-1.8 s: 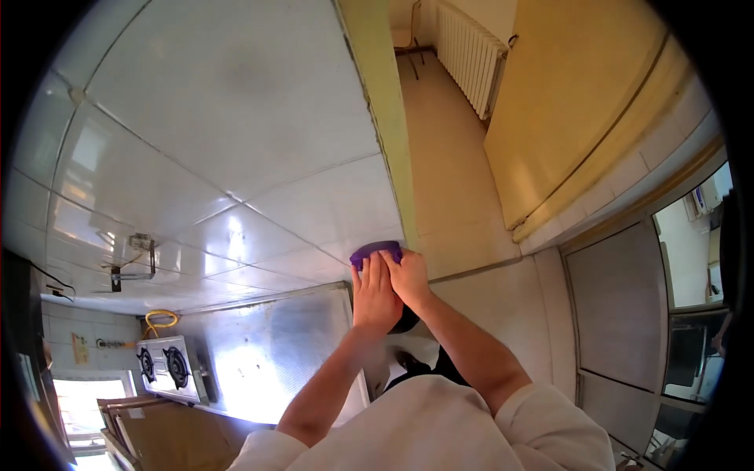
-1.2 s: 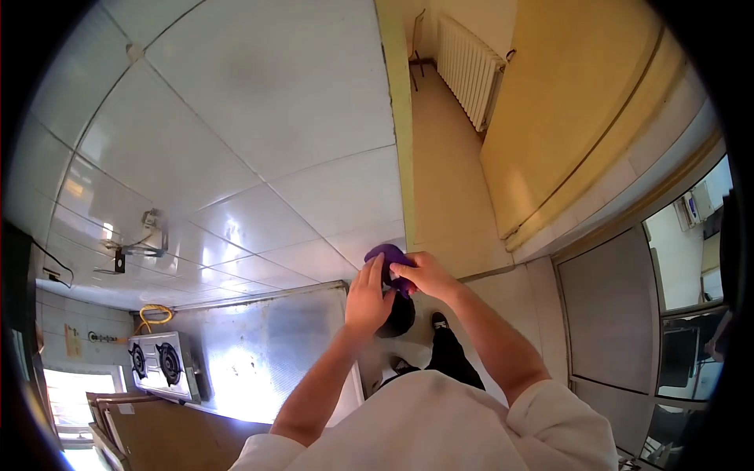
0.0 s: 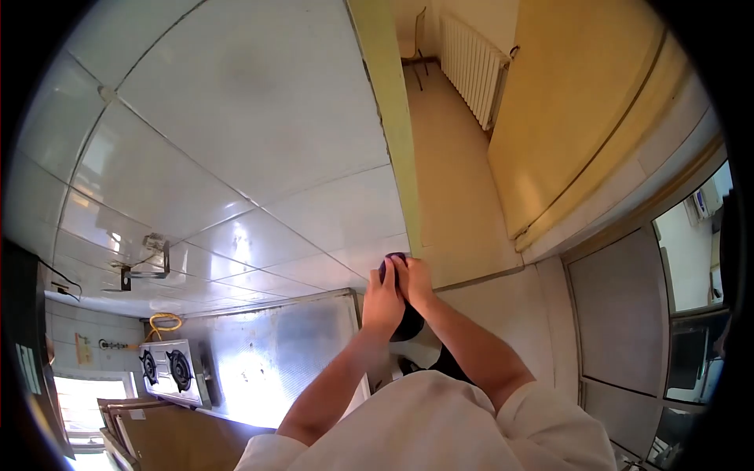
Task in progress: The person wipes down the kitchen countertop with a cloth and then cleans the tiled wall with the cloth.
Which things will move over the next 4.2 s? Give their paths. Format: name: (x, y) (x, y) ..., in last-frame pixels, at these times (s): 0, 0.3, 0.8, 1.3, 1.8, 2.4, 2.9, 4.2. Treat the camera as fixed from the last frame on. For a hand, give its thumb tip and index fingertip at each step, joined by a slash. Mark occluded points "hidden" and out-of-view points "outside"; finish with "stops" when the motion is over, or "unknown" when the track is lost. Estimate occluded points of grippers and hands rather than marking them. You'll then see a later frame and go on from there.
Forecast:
purple cloth: (394, 263) (392, 259) (388, 239) (316, 200) (374, 260) (391, 260) (339, 285) (366, 284)
left hand: (395, 285)/(388, 258) (395, 283)/(384, 256) (372, 264)/(371, 234) (333, 234)/(308, 205) (385, 292)/(378, 266) (399, 289)/(396, 265) (354, 311)/(347, 289) (385, 311)/(378, 287)
right hand: (391, 261)/(391, 259) (390, 260)/(390, 259) (383, 231)/(387, 238) (320, 233)/(341, 215) (374, 268)/(376, 265) (393, 265)/(398, 262) (344, 285)/(340, 283) (363, 281)/(364, 283)

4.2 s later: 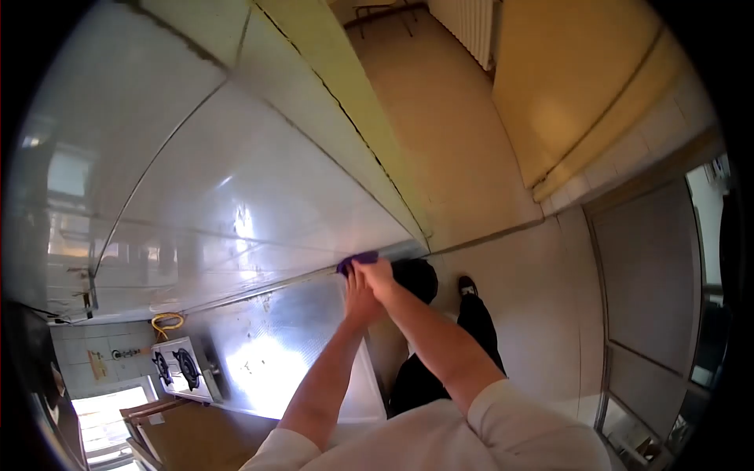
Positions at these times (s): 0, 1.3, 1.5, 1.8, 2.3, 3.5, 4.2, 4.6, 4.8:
purple cloth: (357, 260) (391, 254) (346, 257) (377, 259) (369, 257) (381, 263) (401, 252) (383, 259) (378, 260)
left hand: (383, 291)/(371, 262) (406, 284)/(398, 256) (379, 286)/(357, 261) (392, 288)/(384, 263) (380, 283)/(375, 263) (410, 324)/(400, 308) (427, 348)/(425, 339) (398, 272)/(385, 264) (391, 263)/(377, 259)
right hand: (353, 257)/(355, 258) (397, 247)/(393, 248) (361, 247)/(353, 250) (381, 255)/(379, 256) (378, 255)/(375, 254) (376, 262)/(379, 258) (401, 248)/(403, 243) (392, 256)/(389, 255) (398, 261)/(385, 258)

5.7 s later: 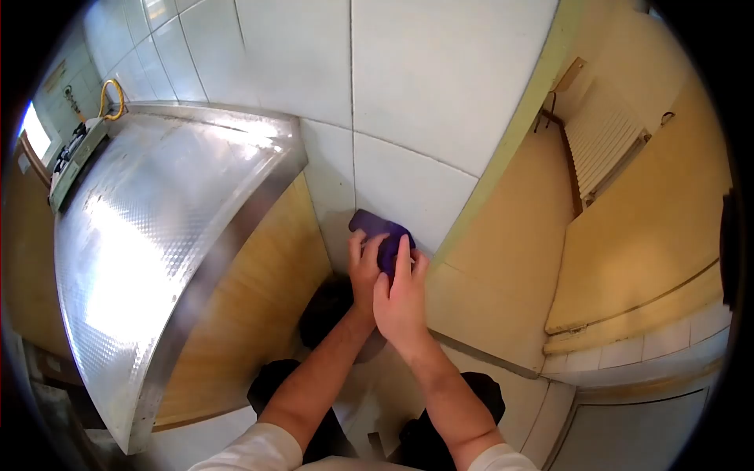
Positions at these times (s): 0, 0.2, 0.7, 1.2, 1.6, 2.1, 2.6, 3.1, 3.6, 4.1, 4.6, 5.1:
purple cloth: (385, 234) (437, 192) (406, 208) (395, 237) (437, 177) (343, 198) (351, 206) (350, 204) (355, 210) (335, 139) (349, 196) (402, 262)
left hand: (392, 254)/(386, 235) (433, 222)/(438, 196) (419, 238)/(412, 217) (411, 259)/(410, 241) (446, 204)/(445, 183) (351, 205)/(333, 189) (361, 216)/(349, 200) (364, 216)/(348, 199) (363, 218)/(354, 204) (346, 153)/(331, 129) (359, 206)/(348, 191) (397, 275)/(386, 263)
right hand: (386, 276)/(406, 238) (417, 259)/(458, 214) (380, 259)/(429, 216) (368, 273)/(411, 234) (399, 240)/(471, 188) (326, 253)/(356, 202) (331, 261)/(362, 209) (328, 259)/(363, 206) (331, 258)/(368, 207) (331, 257)/(367, 181) (357, 264)/(370, 227) (386, 277)/(401, 273)

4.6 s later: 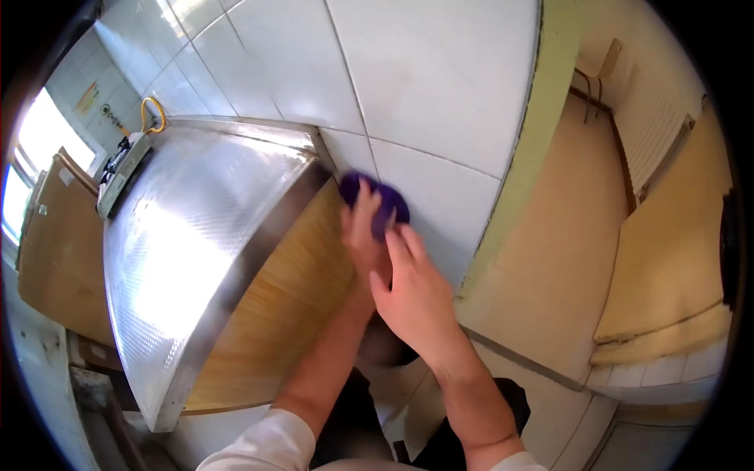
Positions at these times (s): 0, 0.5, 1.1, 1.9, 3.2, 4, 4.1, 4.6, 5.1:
purple cloth: (377, 201) (441, 267) (430, 263) (424, 269) (410, 258) (426, 263) (428, 266) (415, 261) (422, 264)
left hand: (388, 211)/(375, 197) (435, 281)/(425, 267) (439, 272)/(433, 262) (429, 276)/(424, 266) (427, 283)/(424, 259) (442, 294)/(438, 269) (441, 296)/(439, 271) (424, 285)/(427, 260) (433, 290)/(433, 262)
right hand: (380, 272)/(393, 235) (418, 283)/(435, 279) (418, 310)/(446, 277) (415, 300)/(438, 273) (431, 253)/(421, 272) (434, 261)/(436, 287) (439, 264)/(438, 288) (433, 253)/(421, 276) (443, 258)/(428, 275)

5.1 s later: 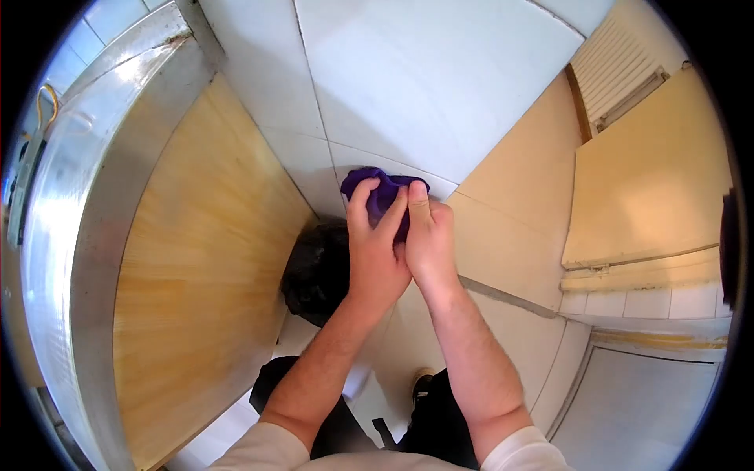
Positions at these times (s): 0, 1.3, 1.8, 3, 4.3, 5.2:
purple cloth: (384, 194) (319, 162) (304, 170) (306, 167) (272, 87) (310, 151)
left hand: (405, 231)/(402, 190) (321, 160)/(307, 151) (303, 170)/(295, 168) (321, 173)/(295, 158) (292, 96)/(274, 80) (305, 141)/(290, 147)
right hand: (417, 183)/(394, 211) (324, 262)/(335, 182) (333, 283)/(328, 200) (344, 265)/(341, 185) (355, 304)/(336, 223) (365, 298)/(344, 272)

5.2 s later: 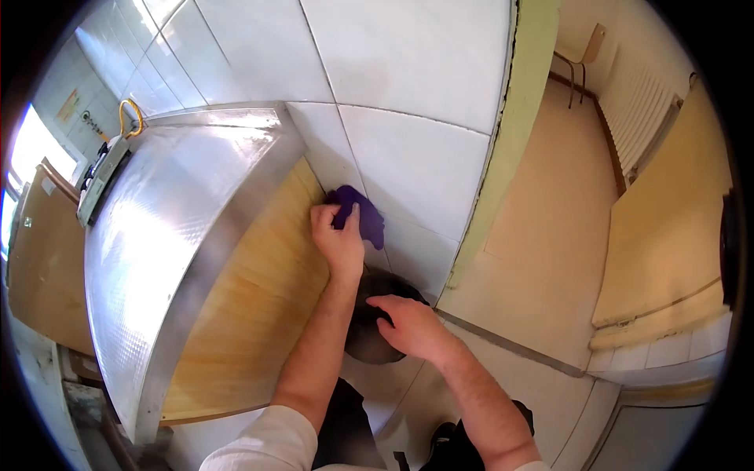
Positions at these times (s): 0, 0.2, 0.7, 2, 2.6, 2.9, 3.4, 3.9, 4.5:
purple cloth: (357, 214) (360, 213) (362, 217) (358, 216) (354, 229) (351, 178) (395, 264) (423, 282) (395, 294)
left hand: (353, 207)/(344, 211) (351, 207)/(343, 212) (353, 207)/(347, 213) (353, 205)/(351, 209) (362, 237)/(353, 230) (365, 189)/(354, 176) (393, 258)/(383, 255) (432, 285)/(417, 278) (370, 282)/(394, 274)
right hand: (384, 320)/(373, 301) (387, 320)/(375, 302) (385, 323)/(372, 305) (384, 316)/(374, 298) (389, 324)/(379, 307) (401, 323)/(405, 321) (434, 301)/(441, 298) (470, 272)/(469, 268) (411, 297)/(403, 293)

